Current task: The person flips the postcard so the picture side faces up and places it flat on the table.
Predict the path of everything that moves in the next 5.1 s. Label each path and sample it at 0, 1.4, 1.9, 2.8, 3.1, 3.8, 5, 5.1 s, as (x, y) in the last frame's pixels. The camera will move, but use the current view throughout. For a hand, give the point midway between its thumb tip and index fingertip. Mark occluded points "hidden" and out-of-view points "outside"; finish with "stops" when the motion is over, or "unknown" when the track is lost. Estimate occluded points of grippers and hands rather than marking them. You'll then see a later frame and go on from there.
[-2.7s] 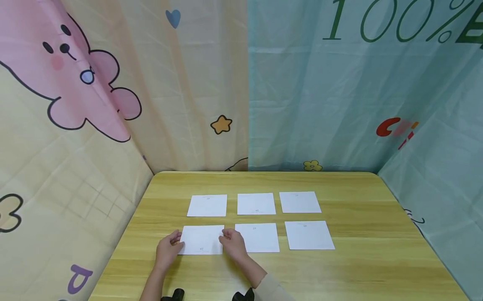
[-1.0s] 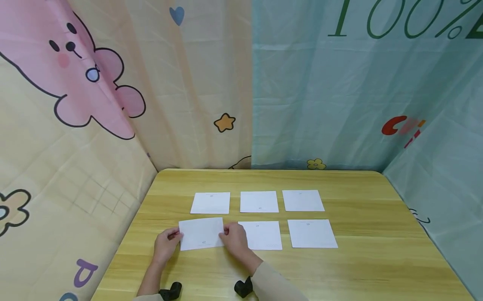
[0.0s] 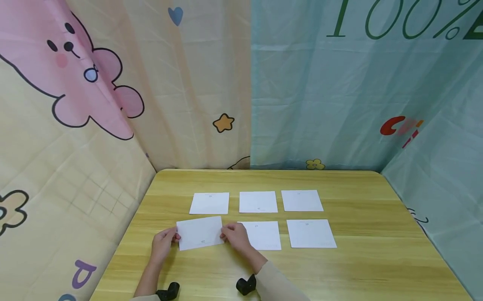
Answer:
blue and white postcard: (200, 232) (200, 239) (201, 245) (204, 238) stops
left hand: (175, 232) (173, 238) (174, 243) (180, 238) (182, 239) stops
right hand: (218, 232) (221, 238) stops

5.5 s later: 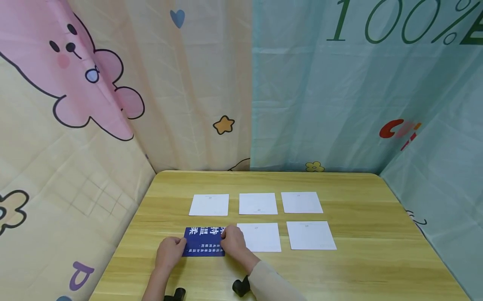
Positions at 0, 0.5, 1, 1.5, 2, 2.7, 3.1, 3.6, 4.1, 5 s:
left hand: (180, 247) (181, 245) (189, 239) (213, 234) (227, 234) (230, 235) (231, 235) (233, 235) (235, 236) (236, 238)
right hand: (220, 242) (221, 242) (223, 242) (247, 234) (277, 232) (282, 236) (279, 236) stops

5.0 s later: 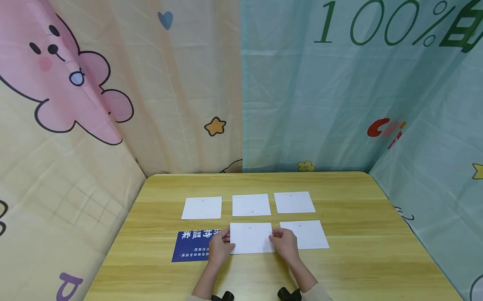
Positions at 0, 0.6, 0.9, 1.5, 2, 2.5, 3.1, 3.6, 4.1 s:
blue and white postcard: (251, 237) (252, 237) (251, 236) (252, 237) (251, 234) (251, 234) (251, 240) (253, 248) (253, 247)
right hand: (269, 237) (270, 236) (269, 237) (271, 237) (269, 233) (270, 234) (273, 239) (274, 248) (270, 248)

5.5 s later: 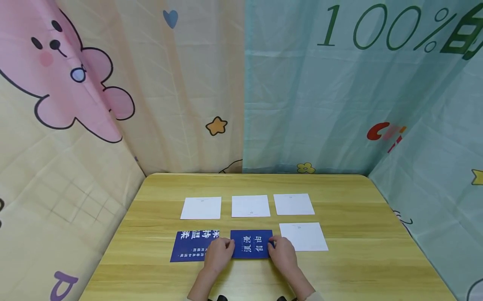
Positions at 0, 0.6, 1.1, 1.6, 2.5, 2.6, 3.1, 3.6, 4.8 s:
left hand: (231, 249) (231, 250) (230, 250) (237, 245) (278, 240) (278, 240) (285, 242) (284, 242) (283, 234)
right hand: (267, 245) (267, 245) (267, 245) (277, 239) (324, 231) (326, 231) (325, 232) (322, 234) (321, 236)

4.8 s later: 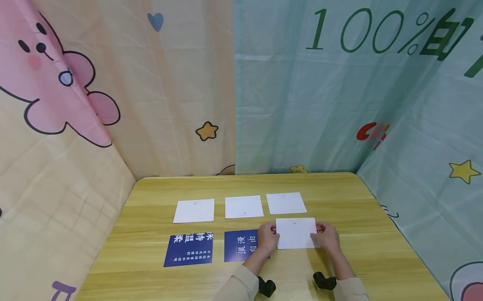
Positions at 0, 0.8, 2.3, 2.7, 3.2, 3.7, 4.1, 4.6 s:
left hand: (276, 233) (279, 230) (278, 232) (279, 235) (280, 241) (278, 245) stops
right hand: (313, 233) (315, 229) (321, 229) (322, 238) (322, 243) (317, 245) stops

